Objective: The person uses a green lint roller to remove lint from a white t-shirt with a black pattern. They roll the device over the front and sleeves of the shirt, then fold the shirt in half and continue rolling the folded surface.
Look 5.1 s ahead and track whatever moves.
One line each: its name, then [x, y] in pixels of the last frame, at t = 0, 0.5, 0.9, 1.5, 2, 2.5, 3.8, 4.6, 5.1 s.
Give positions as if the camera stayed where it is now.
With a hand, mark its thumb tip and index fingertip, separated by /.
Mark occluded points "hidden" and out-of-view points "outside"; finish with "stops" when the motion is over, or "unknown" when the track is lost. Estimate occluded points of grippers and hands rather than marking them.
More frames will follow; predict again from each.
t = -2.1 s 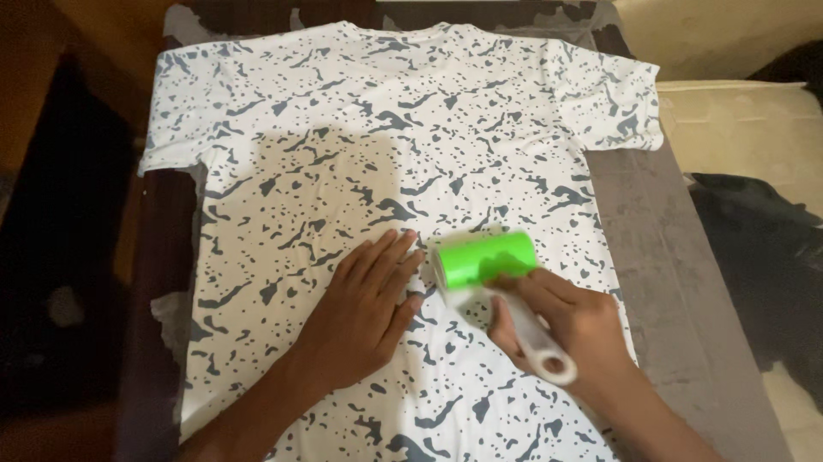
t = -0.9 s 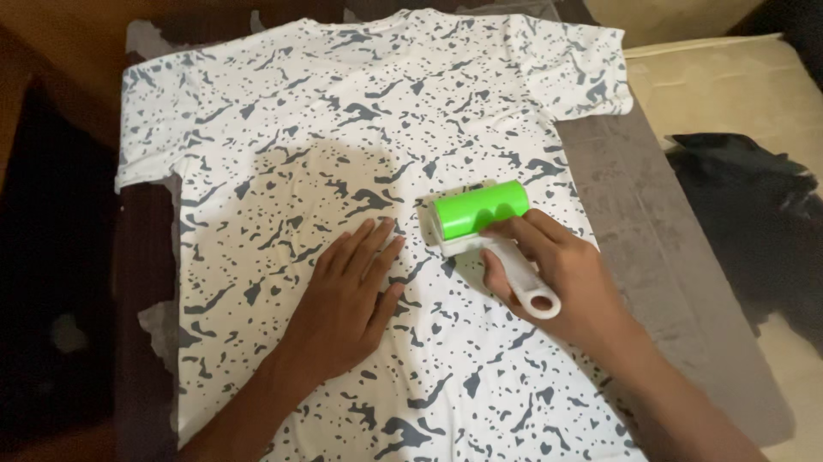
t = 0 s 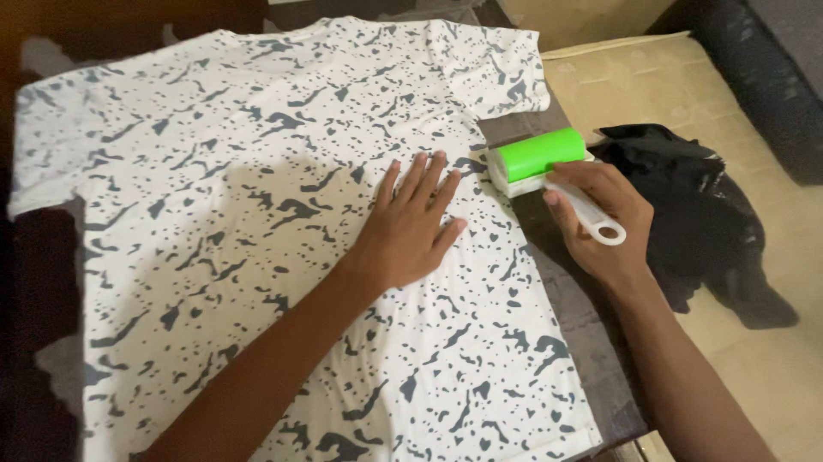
green lint roller with white handle: [545, 172] [500, 178] [480, 143] [465, 135] [450, 108] [463, 131] [455, 130] [458, 134] [457, 140]
left hand: [460, 224]/[452, 171] [437, 180]/[424, 137] [419, 169]/[416, 133] [413, 166]/[401, 116] [408, 160]/[391, 104] [390, 141]/[384, 103] [394, 142]/[383, 104] [392, 142]/[385, 104] [394, 139]/[368, 94]
right hand: [549, 191]/[557, 177] [517, 196]/[513, 178] [496, 156]/[489, 148] [482, 107]/[479, 119] [446, 140]/[463, 112] [505, 124]/[472, 123] [495, 123]/[474, 137] [485, 139]/[481, 131] [478, 138]/[468, 130]

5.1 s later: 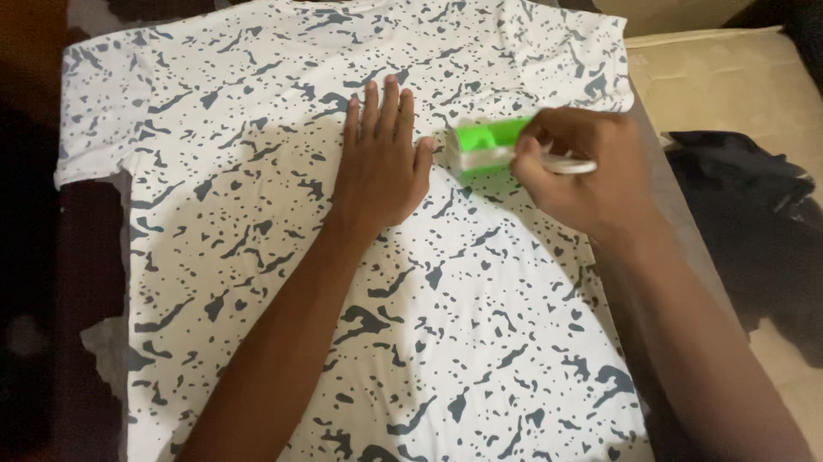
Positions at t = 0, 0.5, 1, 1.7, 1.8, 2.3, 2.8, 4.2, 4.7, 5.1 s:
green lint roller with white handle: [499, 150] [477, 84] [480, 77] [465, 31] [463, 28] [474, 27] [474, 30] outside outside [461, 2]
left hand: [426, 142]/[401, 92] [429, 141]/[390, 85] [431, 143]/[399, 91] [433, 143]/[403, 88] [434, 140]/[403, 84] [520, 231]/[517, 224] [577, 367]/[538, 344] [412, 78]/[393, 29] [413, 66]/[396, 16] [412, 66]/[397, 17]
right hand: [524, 150]/[511, 139] [487, 88]/[495, 71] [492, 64]/[501, 62] [465, 33]/[483, 21] [465, 32]/[484, 21] [486, 15]/[504, 15] [496, 1]/[513, 3] outside [465, 9]/outside [466, 12]/outside

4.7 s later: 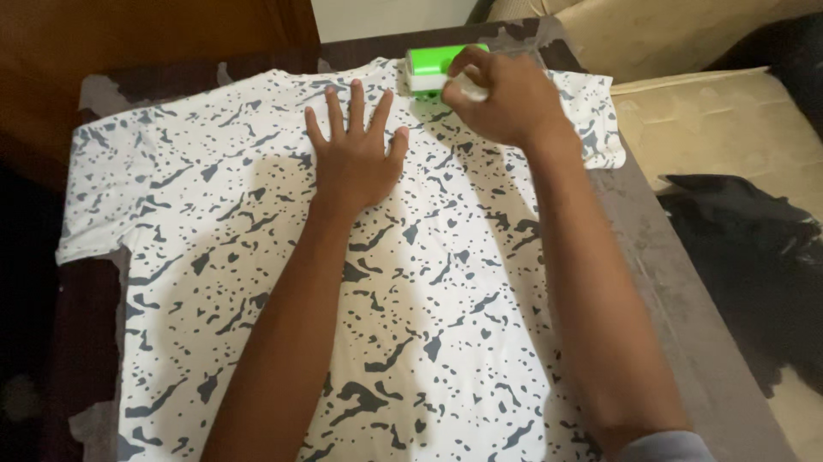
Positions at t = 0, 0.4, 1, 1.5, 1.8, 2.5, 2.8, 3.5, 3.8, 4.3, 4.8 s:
green lint roller with white handle: [445, 72] [442, 81] [458, 88] [562, 114] [563, 111] [557, 128] [561, 131] [541, 79] [541, 66] [538, 66] [545, 97]
left hand: [403, 134]/[386, 91] [402, 134]/[387, 92] [402, 132]/[387, 90] [503, 191]/[508, 147] [511, 202]/[517, 172] [509, 166]/[483, 143] [512, 165]/[487, 115] [518, 161]/[489, 110] [520, 158]/[489, 111] [520, 158]/[489, 111] [510, 158]/[488, 113]
right hand: [445, 88]/[452, 66] [447, 90]/[456, 67] [478, 75]/[500, 68] [591, 83]/[599, 78] [605, 80]/[603, 88] [578, 117]/[590, 119] [583, 104]/[612, 99] [549, 100]/[557, 79] [531, 91]/[537, 74] [538, 92]/[542, 76] [565, 110]/[565, 101]

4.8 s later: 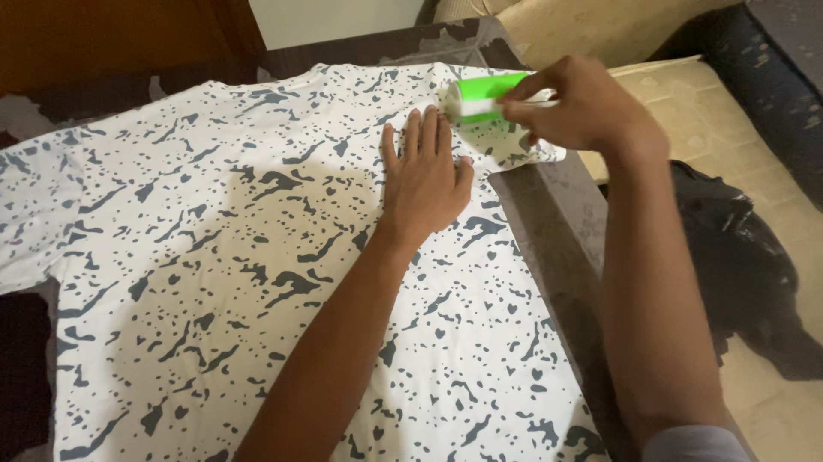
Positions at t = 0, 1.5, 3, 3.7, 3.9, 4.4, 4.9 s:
green lint roller with white handle: [491, 99] [529, 123] [562, 207] [553, 210] [551, 210] [539, 216] [539, 216]
white t-shirt with black pattern: [289, 305] [289, 305] [289, 305] [283, 313] [277, 317] [264, 321] [252, 326]
left hand: [463, 161]/[439, 117] [478, 165]/[458, 120] [487, 171]/[480, 138] [454, 140]/[448, 142] [453, 150]/[447, 133] [463, 149]/[465, 139] [384, 111]/[356, 110]
right hand: [511, 111]/[511, 101] [542, 107]/[557, 102] [586, 265]/[579, 215] [575, 266]/[565, 236] [572, 255]/[566, 227] [499, 293]/[507, 265] [482, 299]/[483, 266]

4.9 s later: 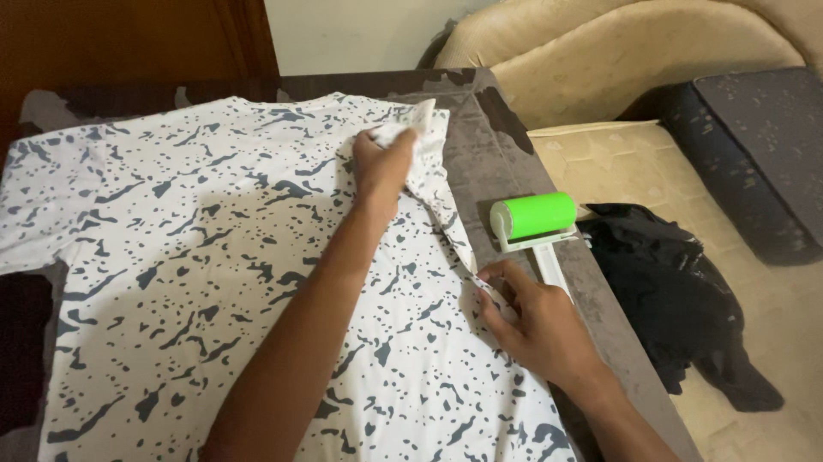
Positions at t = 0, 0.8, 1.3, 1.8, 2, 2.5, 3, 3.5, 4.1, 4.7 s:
white t-shirt with black pattern: [283, 305] [276, 299] [275, 313] [281, 311] [286, 318] [277, 319] [273, 318] [272, 323] [270, 322] [268, 317]
left hand: [402, 132]/[374, 130] [328, 97]/[340, 70] [281, 146]/[252, 104] [280, 156]/[244, 106] [285, 191]/[257, 132] [428, 423]/[431, 392] outside outside/[415, 399] outside/[409, 446] outside/[386, 436]
right hand: [484, 307]/[485, 277] [448, 341]/[437, 290] [441, 361]/[421, 320] [448, 371]/[425, 338] [459, 422]/[424, 358] outside/[484, 401] outside outside outside outside

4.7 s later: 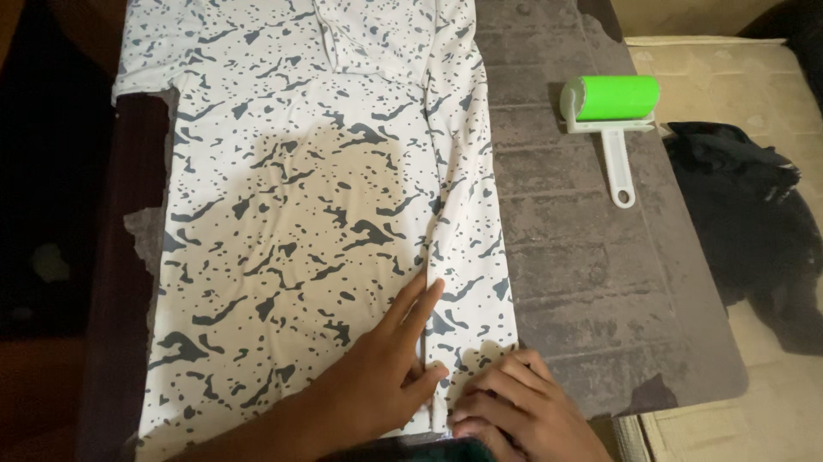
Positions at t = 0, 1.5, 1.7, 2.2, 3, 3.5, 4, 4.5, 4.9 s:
white t-shirt with black pattern: [332, 172] [331, 157] [330, 159] [321, 158] [325, 158] [332, 151] [332, 160] [336, 160] [338, 153]
left hand: [440, 375]/[435, 283] outside outside outside outside outside outside [392, 36]/outside [396, 30]/outside
right hand: [459, 430]/[464, 420] outside outside outside outside outside outside outside outside

